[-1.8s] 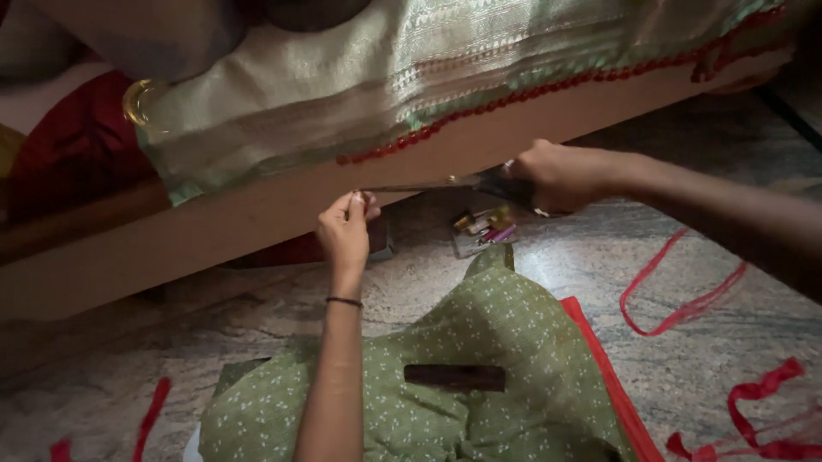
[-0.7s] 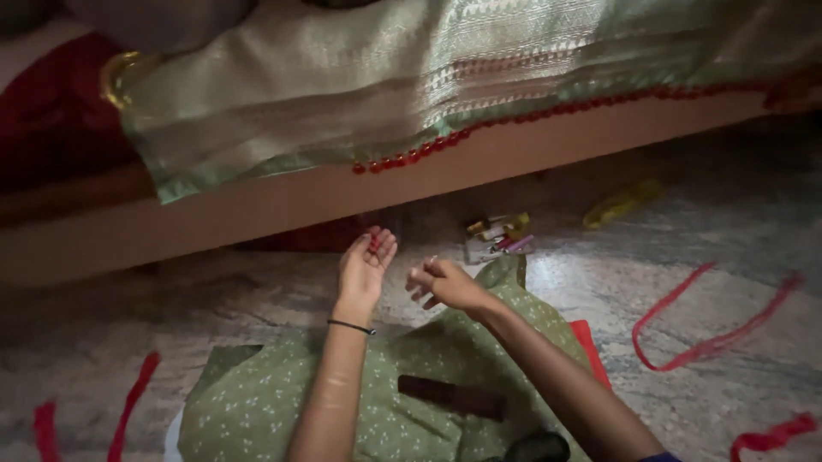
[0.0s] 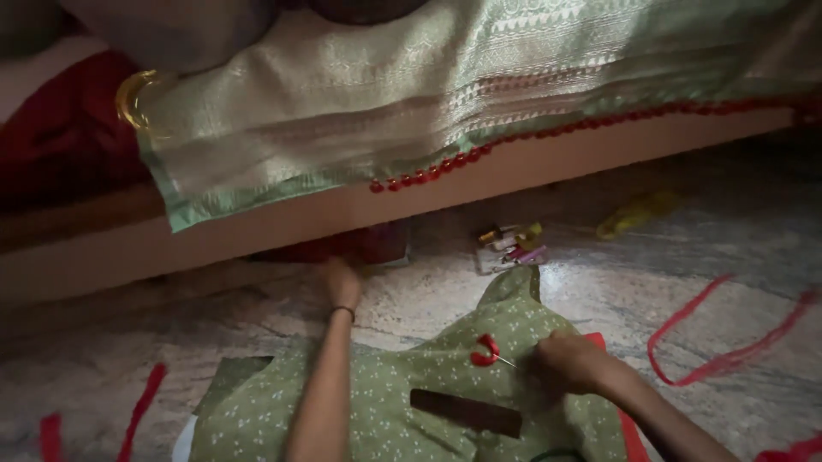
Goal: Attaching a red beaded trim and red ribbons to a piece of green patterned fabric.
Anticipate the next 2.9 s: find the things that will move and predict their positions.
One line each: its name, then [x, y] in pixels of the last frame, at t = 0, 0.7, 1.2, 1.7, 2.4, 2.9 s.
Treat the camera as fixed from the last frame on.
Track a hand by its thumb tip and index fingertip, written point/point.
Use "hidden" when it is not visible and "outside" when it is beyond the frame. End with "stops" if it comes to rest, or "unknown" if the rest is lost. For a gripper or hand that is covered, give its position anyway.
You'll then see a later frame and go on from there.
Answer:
pale green silk fabric with red beaded trim: [426, 105] [431, 99] [435, 87] [445, 98] [480, 92] [477, 116]
left hand: [356, 263]/[351, 263] [370, 185]/[378, 186] [363, 191]/[375, 193] [390, 196]/[388, 195] [400, 197]/[402, 192] [400, 200]/[390, 210]
right hand: [533, 374]/[541, 372] [416, 183]/[411, 179] [495, 151]/[485, 144] [546, 132]/[548, 145] [444, 197]/[449, 185] [612, 408]/[617, 399]

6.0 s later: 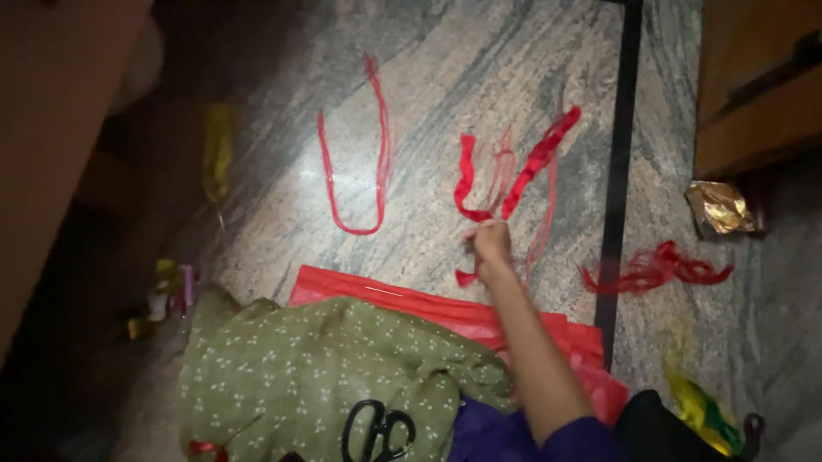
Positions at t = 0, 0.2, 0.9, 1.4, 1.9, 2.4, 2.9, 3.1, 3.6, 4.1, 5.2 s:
needle with short red thread tuft: [209, 450] [209, 450] [209, 450] [209, 450] [209, 450] [209, 450] [209, 450] [190, 446] [351, 301] [344, 309] [344, 309]
long red silk thread strand: [507, 212] [496, 216] [254, 395] outside outside outside outside outside outside outside outside
long red silk thread strand: [362, 232] [362, 232] [362, 232] [362, 232] [362, 232] [362, 232] [362, 232] [362, 232] [362, 232] [362, 211] outside
right hand: [480, 229]/[478, 227] [471, 235]/[472, 232] [270, 419]/[269, 402] [317, 398]/[313, 398] outside [183, 402]/[195, 401] [226, 341]/[210, 333] [232, 420]/[222, 410] [399, 297]/[401, 292] [351, 227]/[354, 223] [270, 315]/[269, 322]

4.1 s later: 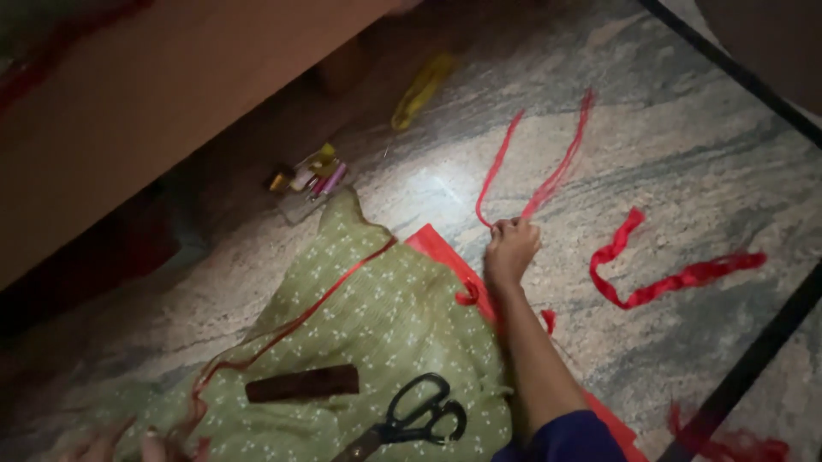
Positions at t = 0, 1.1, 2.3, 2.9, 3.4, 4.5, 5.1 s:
long red silk thread strand: [289, 327] [289, 327] [304, 323] [304, 324] hidden [307, 326] [256, 355]
long red silk thread strand: [516, 222] [273, 256] [333, 298] [327, 298] hidden hidden hidden
right hand: [493, 228]/[495, 226] [466, 260]/[454, 264] [411, 245]/[408, 246] [435, 229]/[426, 226] [448, 249]/[440, 247] [440, 253]/[435, 246] [451, 276]/[448, 271]

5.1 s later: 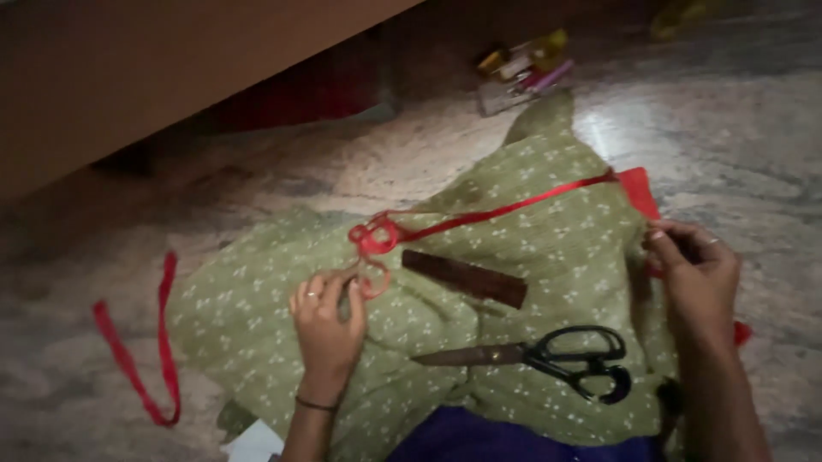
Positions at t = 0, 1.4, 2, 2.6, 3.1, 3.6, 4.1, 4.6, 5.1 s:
long red silk thread strand: [430, 230] [488, 213] [435, 250] [440, 242] [434, 243] [462, 295] [473, 286] [462, 269] [459, 239]
left hand: [354, 285]/[350, 272] [478, 225]/[476, 216] [401, 275]/[402, 269] [394, 269]/[391, 265] [397, 271]/[392, 267] [437, 323]/[436, 325] [432, 311]/[429, 307] [415, 296]/[412, 295] [410, 266]/[412, 269]
right hand: [653, 236]/[650, 229] [650, 236]/[650, 226] [647, 234]/[646, 223] [572, 184]/[571, 177] [593, 193]/[589, 182] [514, 214]/[488, 213] [656, 190]/[647, 181] [622, 209]/[619, 201] [625, 163]/[617, 162]

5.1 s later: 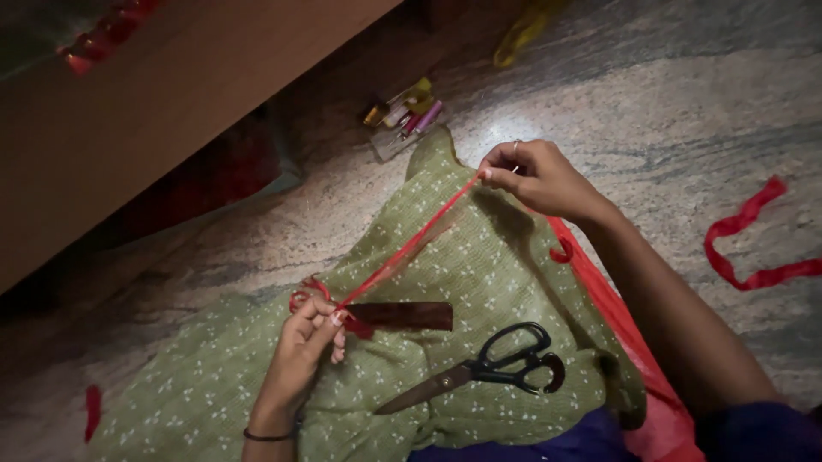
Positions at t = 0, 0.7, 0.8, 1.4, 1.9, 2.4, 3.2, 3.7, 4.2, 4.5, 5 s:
long red silk thread strand: [375, 277] [390, 295] [391, 296] [388, 313] [391, 311] [394, 305] [395, 288] [387, 292] [399, 309] [384, 312] [381, 305]
left hand: [337, 316]/[339, 318] [351, 331]/[348, 332] [353, 338]/[348, 335] [353, 350]/[347, 348] [353, 357]/[348, 355] [351, 358]/[347, 353] [342, 343]/[340, 349] [337, 341]/[332, 347] [344, 346]/[340, 346] [345, 353]/[338, 353] [326, 356]/[321, 347]
right hand: [488, 176]/[483, 176] [524, 225]/[518, 221] [528, 230]/[522, 223] [389, 252]/[389, 247] [419, 272]/[424, 269] [448, 256]/[441, 264] [469, 226]/[466, 231] [482, 235]/[474, 223] [531, 265]/[523, 254] [464, 240]/[443, 232] [417, 285]/[407, 287]

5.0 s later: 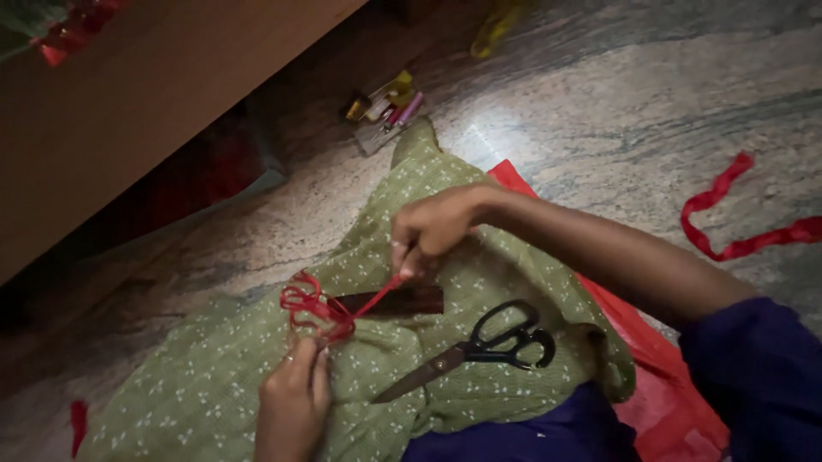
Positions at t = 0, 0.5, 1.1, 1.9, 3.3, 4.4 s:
black-handled scissors: [467, 352] [467, 352] [467, 352] [467, 352] [467, 352] [550, 271]
long red silk thread strand: [375, 300] [391, 267] [393, 250] [369, 277] [380, 217] [426, 194]
left hand: [322, 353]/[318, 345] [335, 309]/[333, 310] [348, 288]/[352, 280] [328, 275]/[325, 267] [444, 202]/[424, 161] [421, 200]/[421, 170]
right hand: [411, 278]/[400, 281] [485, 205]/[480, 209] [488, 155]/[507, 178] [414, 264]/[401, 258] [514, 250]/[502, 239] [570, 297]/[569, 323]

